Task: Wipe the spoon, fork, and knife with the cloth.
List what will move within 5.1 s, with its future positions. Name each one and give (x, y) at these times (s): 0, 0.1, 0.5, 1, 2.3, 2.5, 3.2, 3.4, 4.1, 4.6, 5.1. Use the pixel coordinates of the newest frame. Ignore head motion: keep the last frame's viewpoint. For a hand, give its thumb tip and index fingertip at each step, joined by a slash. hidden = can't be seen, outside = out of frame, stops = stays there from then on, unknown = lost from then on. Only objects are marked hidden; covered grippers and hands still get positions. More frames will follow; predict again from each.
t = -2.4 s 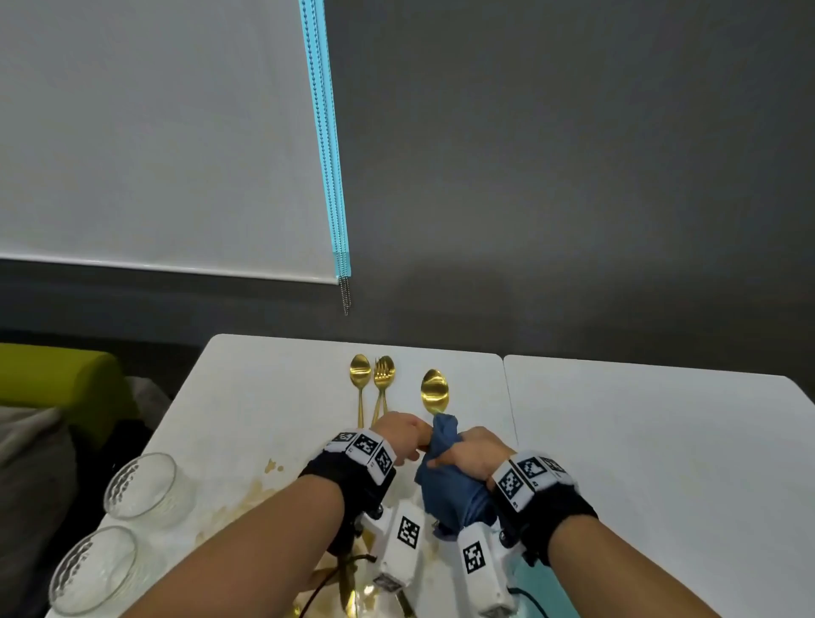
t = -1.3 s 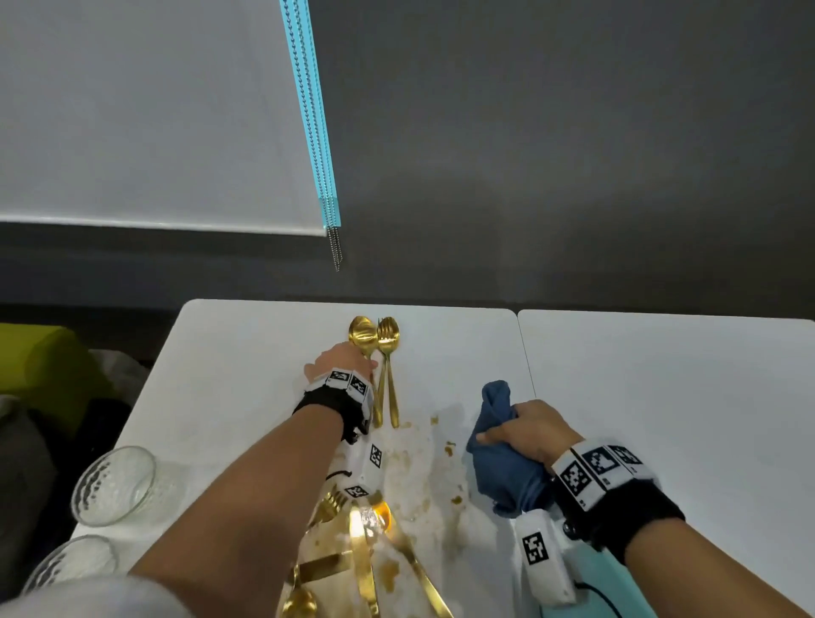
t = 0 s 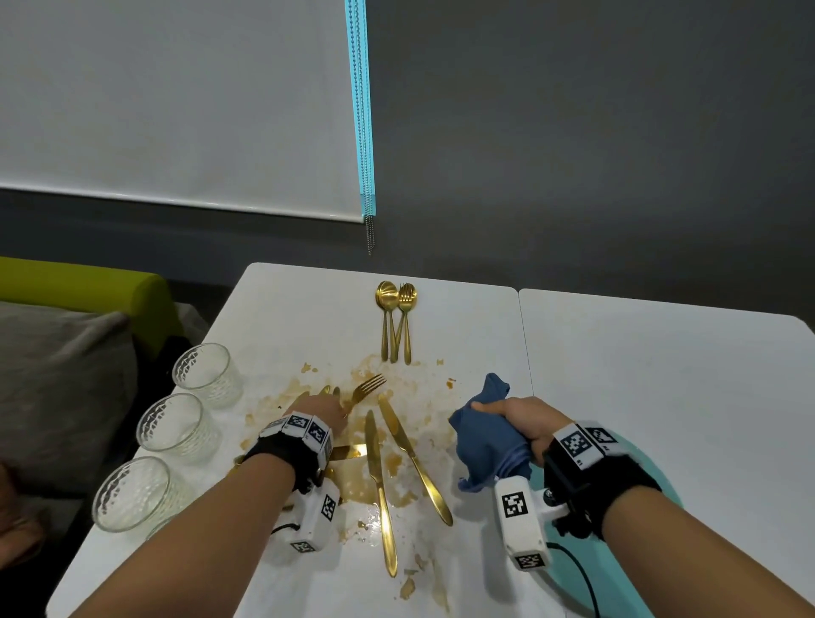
blue cloth: (488, 440) (481, 431) (472, 426) (523, 417) (488, 387) (492, 377) (464, 409) (455, 401) (502, 403) (500, 441) (478, 493)
gold fork: (346, 403) (365, 401) (454, 433) (474, 426) (481, 376) (490, 365) (457, 349) (447, 340) (392, 313) (400, 321) (400, 321)
left hand: (343, 410)/(336, 408) (364, 406)/(356, 415) (438, 428)/(449, 426) (464, 430)/(469, 435) (449, 391)/(456, 401) (453, 406)/(449, 413) (447, 349)/(450, 354) (437, 344)/(444, 345) (409, 319)/(398, 320) (384, 368)/(371, 369) (326, 440)/(323, 416)
right hand: (469, 406)/(483, 420) (473, 396)/(478, 412) (457, 390)/(463, 411) (496, 394)/(512, 396) (482, 346)/(488, 374) (490, 338)/(489, 364) (444, 380)/(460, 389) (434, 372)/(449, 378) (478, 381)/(489, 385) (474, 404)/(494, 423) (450, 447)/(474, 469)

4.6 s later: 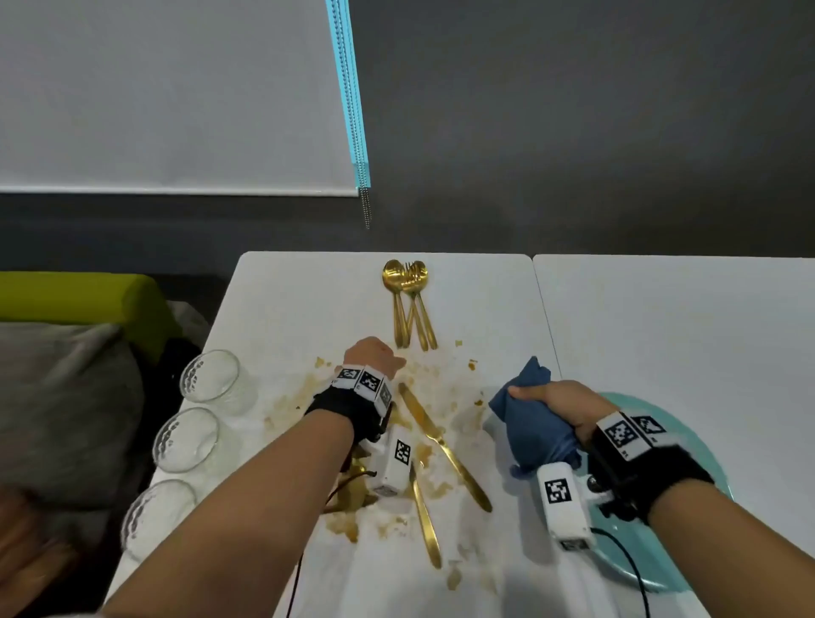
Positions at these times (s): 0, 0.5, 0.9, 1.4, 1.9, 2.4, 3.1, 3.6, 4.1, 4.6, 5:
blue cloth: (535, 427) (519, 485) (525, 498) (471, 489) (512, 491) (580, 463) (518, 414) (520, 408) (490, 380) (525, 369) (533, 381)
gold spoon: (353, 408) (353, 408) (358, 410) (447, 399) (457, 397) (497, 419) (521, 382) (520, 346) (473, 317) (408, 293) (412, 302)
left hand: (402, 358)/(388, 359) (351, 440)/(343, 414) (360, 441)/(354, 428) (439, 419)/(439, 421) (468, 401)/(459, 413) (444, 394)/(442, 391) (477, 437)/(489, 448) (478, 379)/(471, 378) (452, 325)/(456, 323) (411, 311)/(404, 313) (405, 305)/(403, 315)
right hand: (505, 392)/(526, 407) (486, 442)/(510, 458) (497, 448)/(511, 476) (431, 466)/(449, 453) (477, 465)/(503, 456) (547, 440)/(571, 435) (506, 378)/(511, 403) (494, 379)/(513, 389) (466, 360)/(483, 361) (501, 350)/(519, 352) (503, 355)/(521, 366)

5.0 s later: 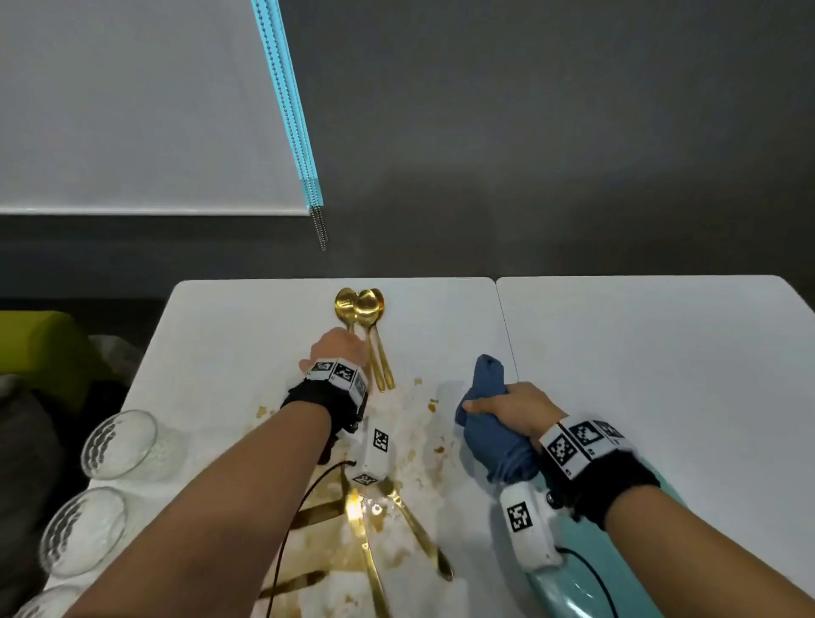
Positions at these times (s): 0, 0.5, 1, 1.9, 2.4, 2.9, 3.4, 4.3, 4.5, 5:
blue cloth: (494, 431) (455, 502) (471, 545) (470, 571) (477, 510) (553, 466) (532, 428) (473, 477) (442, 467) (417, 426)
gold knife: (365, 550) (365, 550) (365, 550) (376, 535) (429, 541) (420, 467) (529, 411) (460, 388) (420, 378) (333, 320)
left hand: (356, 342)/(355, 353) (294, 499)/(292, 503) (381, 562)/(351, 550) (380, 561)/(379, 572) (415, 546)/(424, 546) (406, 478)/(413, 490) (444, 496)/(453, 488) (420, 428)/(421, 447) (419, 384)/(413, 381) (331, 319)/(321, 328)
right hand: (461, 403)/(482, 411) (416, 469)/(450, 473) (429, 510)/(461, 514) (446, 517)/(468, 535) (450, 473)/(477, 477) (556, 424)/(563, 439) (521, 377)/(534, 393) (444, 424)/(469, 432) (411, 420)/(428, 423) (387, 390)/(408, 390)

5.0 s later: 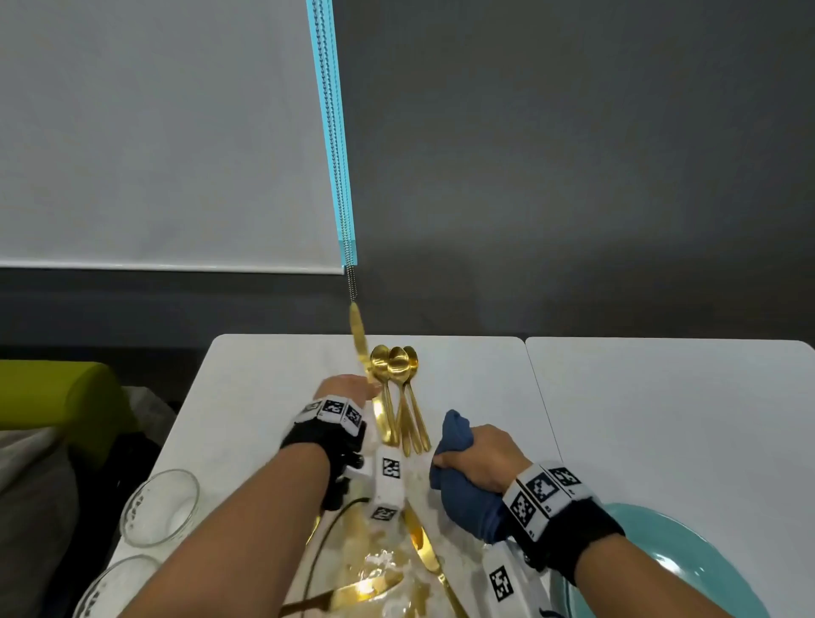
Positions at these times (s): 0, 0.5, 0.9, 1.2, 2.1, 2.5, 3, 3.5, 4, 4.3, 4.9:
blue cloth: (466, 491) (504, 462) (513, 487) (520, 526) outside outside outside outside (548, 524) (520, 555) (515, 498)
gold knife: (434, 567) (434, 567) (434, 567) (434, 567) (430, 556) (439, 557) (454, 570) (500, 560) (467, 575) (463, 570) (517, 488)
left hand: (374, 376)/(361, 384) (364, 400)/(346, 408) (377, 405)/(361, 406) (399, 440)/(381, 442) (450, 601)/(438, 608) (442, 605)/(424, 584) outside/(452, 610) (462, 608)/outside (449, 604)/(454, 616) (441, 578)/(451, 606) (461, 575)/(463, 585)
right hand: (436, 451)/(453, 451) (478, 425)/(488, 437) (485, 445)/(499, 458) (488, 478)/(505, 491) (540, 617)/outside (540, 615)/outside (523, 601)/(548, 606) (484, 573)/(496, 588) (540, 482)/(555, 492) (508, 499)/(506, 515) (504, 454)/(512, 464)

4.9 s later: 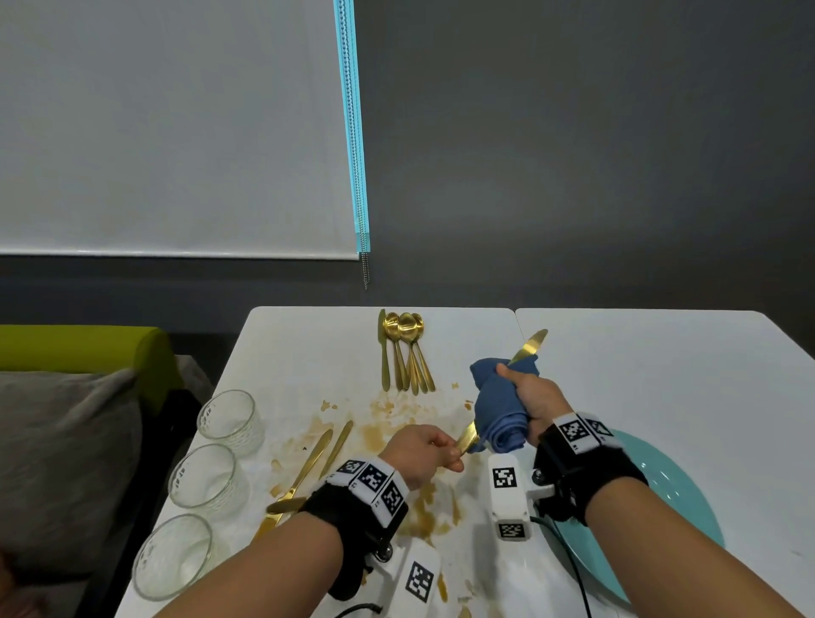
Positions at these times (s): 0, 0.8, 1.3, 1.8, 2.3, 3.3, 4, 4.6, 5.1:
blue cloth: (500, 405) (467, 440) (446, 421) (479, 411) (481, 435) (492, 526) (482, 504) (496, 443) (500, 414)
gold knife: (500, 390) (451, 379) (388, 344) (375, 347) stops
gold knife: (293, 505) (293, 505) (293, 505) (293, 505) (293, 505) (362, 494) (390, 465) (448, 459) (436, 416)
left hand: (458, 448)/(459, 451) (444, 375)/(435, 372) (397, 348)/(387, 349) (381, 354)/(364, 360) (385, 409)/(364, 414) (339, 484)/(338, 476) (388, 462)/(378, 459) (446, 469)/(442, 462) (438, 419)/(433, 417)
right hand: (491, 368)/(500, 385) (442, 403)/(458, 409) (424, 389)/(437, 393) (456, 381)/(473, 389) (455, 403)/(473, 413) (460, 483)/(484, 491) (469, 454)/(481, 478) (479, 408)/(494, 418) (493, 378)/(497, 395)

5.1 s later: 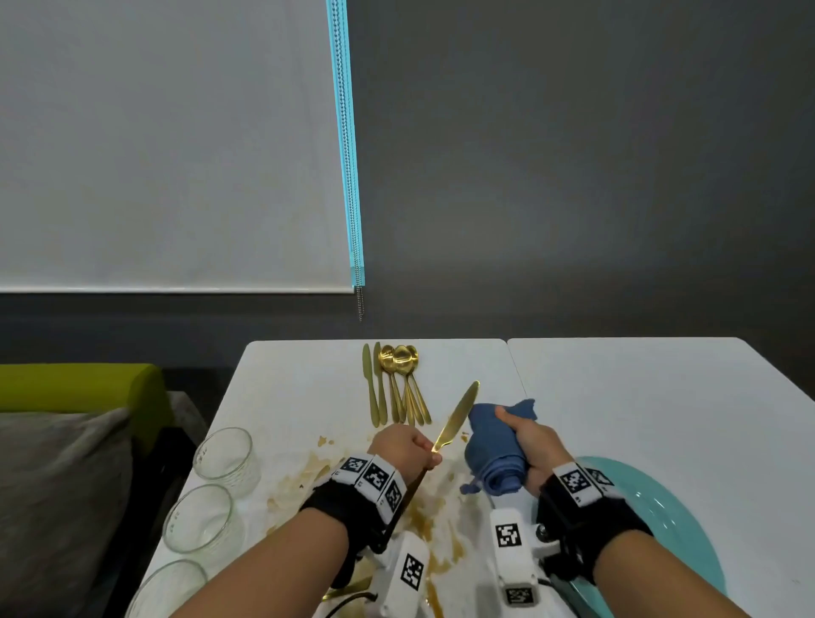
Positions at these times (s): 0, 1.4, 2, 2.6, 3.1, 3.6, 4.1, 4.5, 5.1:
blue cloth: (497, 446) (466, 498) (448, 424) (486, 445) (488, 441) (475, 478) (479, 536) (480, 560) (484, 537)
gold knife: (434, 450) (463, 423) (431, 396) (371, 383) (374, 376) (368, 390) stops
gold fork: (341, 590) (341, 590) (341, 590) (341, 590) (341, 590) (341, 590) (341, 590) (329, 603) (407, 510)
left hand: (436, 452)/(431, 451) (431, 469)/(429, 469) (434, 415)/(426, 426) (366, 388)/(364, 387) (375, 389)/(363, 396) (356, 444)/(350, 450) (333, 560)/(330, 552) (337, 568)/(338, 570) (413, 498)/(408, 494)
right hand: (488, 411)/(492, 427) (447, 463)/(468, 465) (433, 446)/(432, 446) (471, 423)/(482, 427) (471, 416)/(483, 418) (449, 452)/(468, 454) (443, 504)/(475, 492) (446, 526)/(478, 519) (459, 494)/(476, 504)

